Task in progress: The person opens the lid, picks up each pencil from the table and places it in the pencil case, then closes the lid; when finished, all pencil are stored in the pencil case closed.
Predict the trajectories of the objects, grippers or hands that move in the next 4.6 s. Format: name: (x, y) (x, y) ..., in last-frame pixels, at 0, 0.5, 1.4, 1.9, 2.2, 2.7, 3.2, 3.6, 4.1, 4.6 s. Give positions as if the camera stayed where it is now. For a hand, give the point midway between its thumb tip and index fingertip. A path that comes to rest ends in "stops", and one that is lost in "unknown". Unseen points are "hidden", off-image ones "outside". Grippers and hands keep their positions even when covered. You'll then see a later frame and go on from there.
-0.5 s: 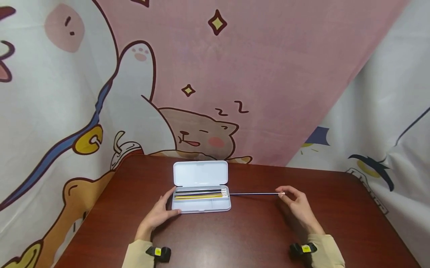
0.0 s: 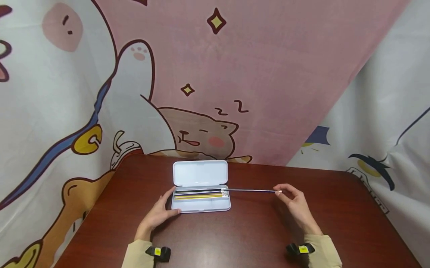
dark striped pencil: (252, 191) (222, 192) (201, 193) (201, 192) (201, 192) (201, 192) (201, 192) hidden hidden hidden
white pencil case: (201, 188) (201, 189) (201, 189) (201, 189) (201, 189) (201, 189) (200, 192) (200, 197) stops
right hand: (280, 191) (249, 189) (225, 191) (229, 188) (231, 180) (229, 166) (231, 176) (233, 189) (234, 194) (234, 198)

